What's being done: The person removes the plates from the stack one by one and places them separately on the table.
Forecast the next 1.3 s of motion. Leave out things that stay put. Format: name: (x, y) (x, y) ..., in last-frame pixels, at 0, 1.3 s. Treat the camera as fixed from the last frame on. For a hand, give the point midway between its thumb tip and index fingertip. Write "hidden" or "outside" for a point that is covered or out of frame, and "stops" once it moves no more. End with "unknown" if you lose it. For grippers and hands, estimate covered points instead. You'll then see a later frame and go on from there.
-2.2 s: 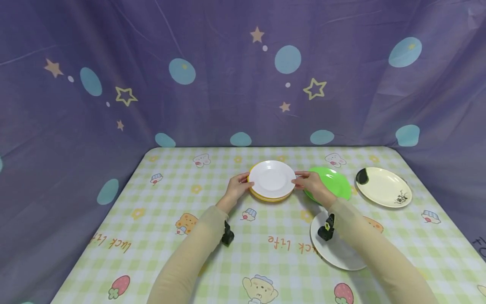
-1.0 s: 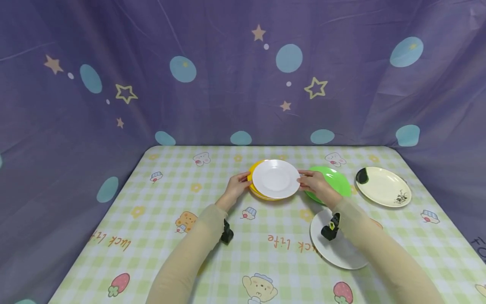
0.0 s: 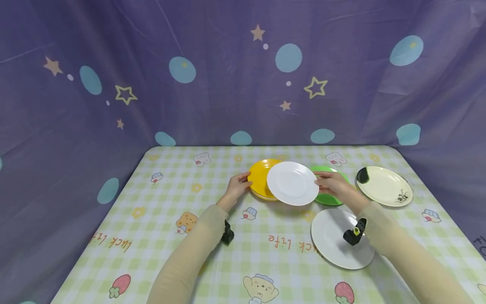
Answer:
white plate: (293, 183) (329, 198)
right hand: (309, 177) (343, 188)

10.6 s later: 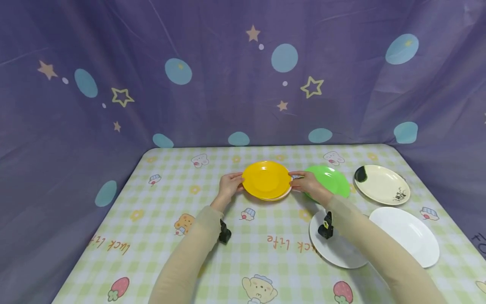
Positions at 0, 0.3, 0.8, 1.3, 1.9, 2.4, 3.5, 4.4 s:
yellow plate: (265, 180) (263, 180) (259, 180) (254, 179) (243, 176) (235, 176) (219, 181) (220, 185)
left hand: (238, 176) (236, 174) (232, 174) (226, 174) (215, 173) (206, 174) (191, 179) (192, 180)

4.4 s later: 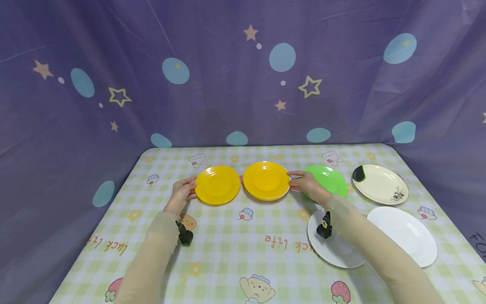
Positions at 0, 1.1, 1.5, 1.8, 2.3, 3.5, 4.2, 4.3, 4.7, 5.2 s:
left hand: (190, 180) (191, 181) (193, 173) (201, 172) (217, 174) (237, 176) stops

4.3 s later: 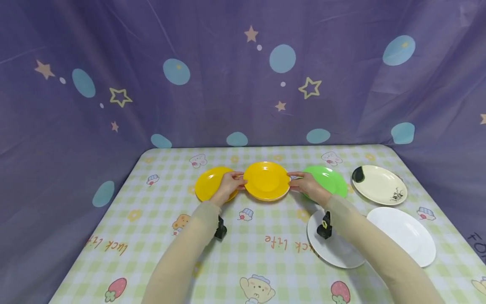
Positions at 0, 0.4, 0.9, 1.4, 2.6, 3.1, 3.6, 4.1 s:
yellow plate: (267, 181) (266, 181) (266, 181) (264, 181) (255, 180) (247, 178) (237, 176) (227, 175)
left hand: (241, 177) (240, 177) (240, 178) (238, 178) (228, 176) (219, 176) (209, 176) (198, 176)

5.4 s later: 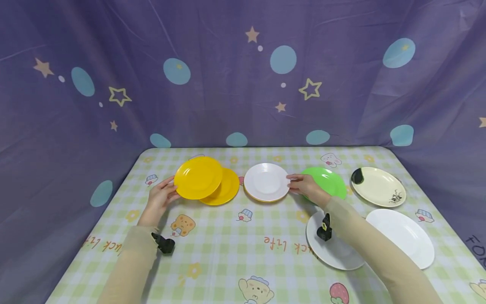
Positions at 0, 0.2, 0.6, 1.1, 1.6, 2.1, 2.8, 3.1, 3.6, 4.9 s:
yellow plate: (198, 177) (194, 178) (184, 179) (176, 180) (171, 183) (169, 185) stops
left hand: (170, 181) (166, 182) (155, 184) (148, 187) (143, 189) (141, 191) (142, 193) (142, 194) (141, 191) (205, 175)

